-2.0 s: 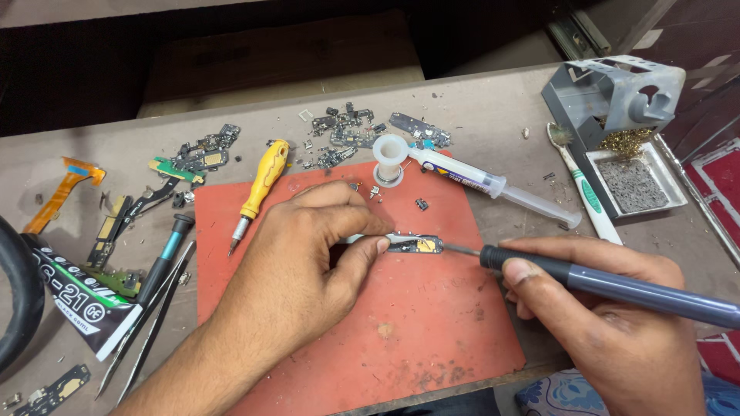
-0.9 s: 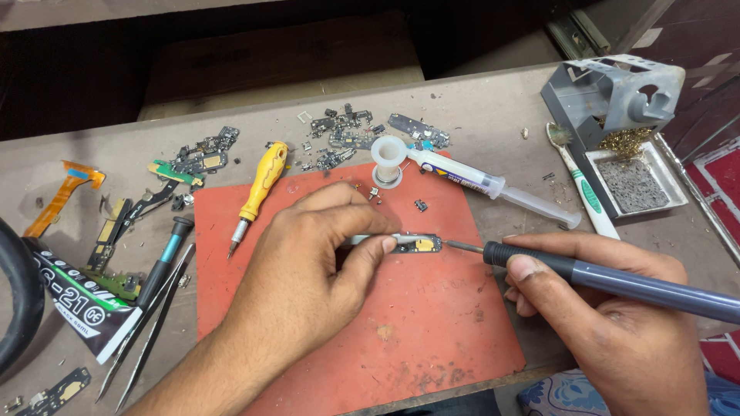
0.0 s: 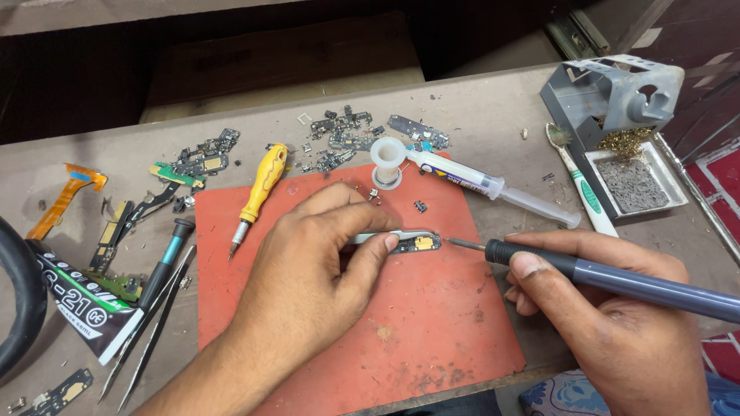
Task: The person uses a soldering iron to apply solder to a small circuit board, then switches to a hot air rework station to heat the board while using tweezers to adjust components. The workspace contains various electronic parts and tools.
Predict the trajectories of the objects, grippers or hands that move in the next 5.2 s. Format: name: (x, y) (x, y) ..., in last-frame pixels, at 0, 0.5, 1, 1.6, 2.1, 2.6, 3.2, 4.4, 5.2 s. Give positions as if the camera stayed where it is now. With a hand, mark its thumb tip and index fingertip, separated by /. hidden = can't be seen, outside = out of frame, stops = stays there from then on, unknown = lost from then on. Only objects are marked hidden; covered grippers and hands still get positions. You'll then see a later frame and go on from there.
curved silver tweezers: (379, 236) (380, 237) (380, 238) (380, 238) (373, 232) (378, 246) (382, 284) hidden hidden
left hand: (386, 240)/(393, 231) (388, 241)/(394, 234) (390, 244)/(395, 237) (387, 243)/(395, 234) (382, 239)/(393, 225) (389, 254)/(397, 240) (386, 293)/(395, 279) (365, 194)/(370, 180) (294, 166)/(313, 135)

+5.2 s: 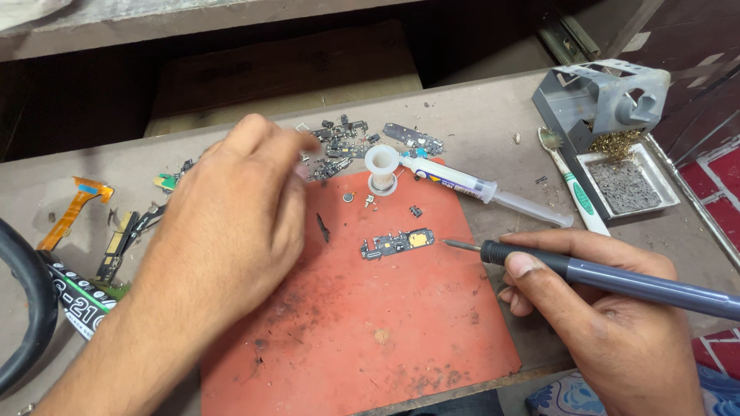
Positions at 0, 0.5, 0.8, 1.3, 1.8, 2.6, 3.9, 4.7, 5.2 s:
blue-grey soldering iron: (601, 277) (602, 276) (602, 277) (602, 276) (593, 268) stops
curved silver tweezers: hidden (404, 220) (390, 236) (389, 241) (388, 244) stops
left hand: (289, 178)/(307, 148) (369, 254)/(400, 213) (360, 264)/(386, 226) (353, 267)/(385, 237) stops
right hand: (514, 266)/(505, 242) (515, 266)/(505, 243) (513, 267)/(506, 241) (511, 267)/(502, 240) (499, 263)/(495, 233) (502, 257)/(497, 230) (497, 259)/(492, 234) stops

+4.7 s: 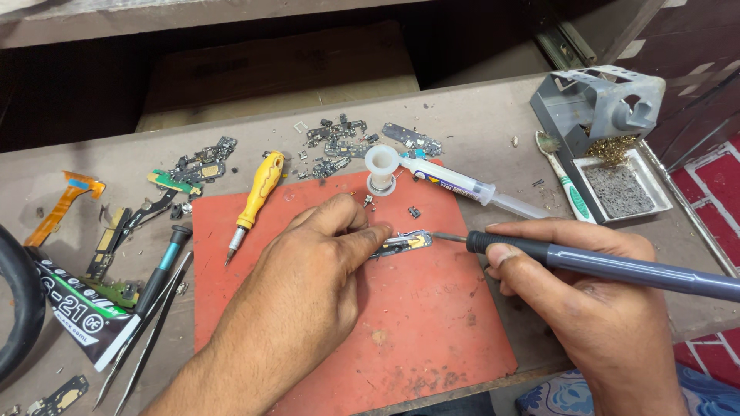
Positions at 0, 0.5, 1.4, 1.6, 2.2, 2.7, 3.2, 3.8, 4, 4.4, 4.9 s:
blue-grey soldering iron: (591, 263) (591, 264) (593, 264) (594, 263) (598, 261) (592, 258) (579, 261) (556, 274) stops
curved silver tweezers: (390, 242) (390, 242) (391, 242) (391, 241) (390, 241) (358, 237) (356, 247) stops
left hand: (353, 265)/(385, 234) (352, 266)/(385, 234) (353, 266)/(385, 235) (354, 264)/(386, 233) (352, 266)/(383, 235) (323, 273)/(359, 224) (318, 276)/(350, 239) stops
right hand: (499, 257)/(495, 232) (499, 259)/(495, 234) (500, 256)/(495, 233) (501, 255)/(495, 232) (506, 248)/(497, 229) (513, 246)/(501, 219) (502, 251)/(495, 221) (468, 271)/(469, 245) (465, 267)/(467, 245) stops

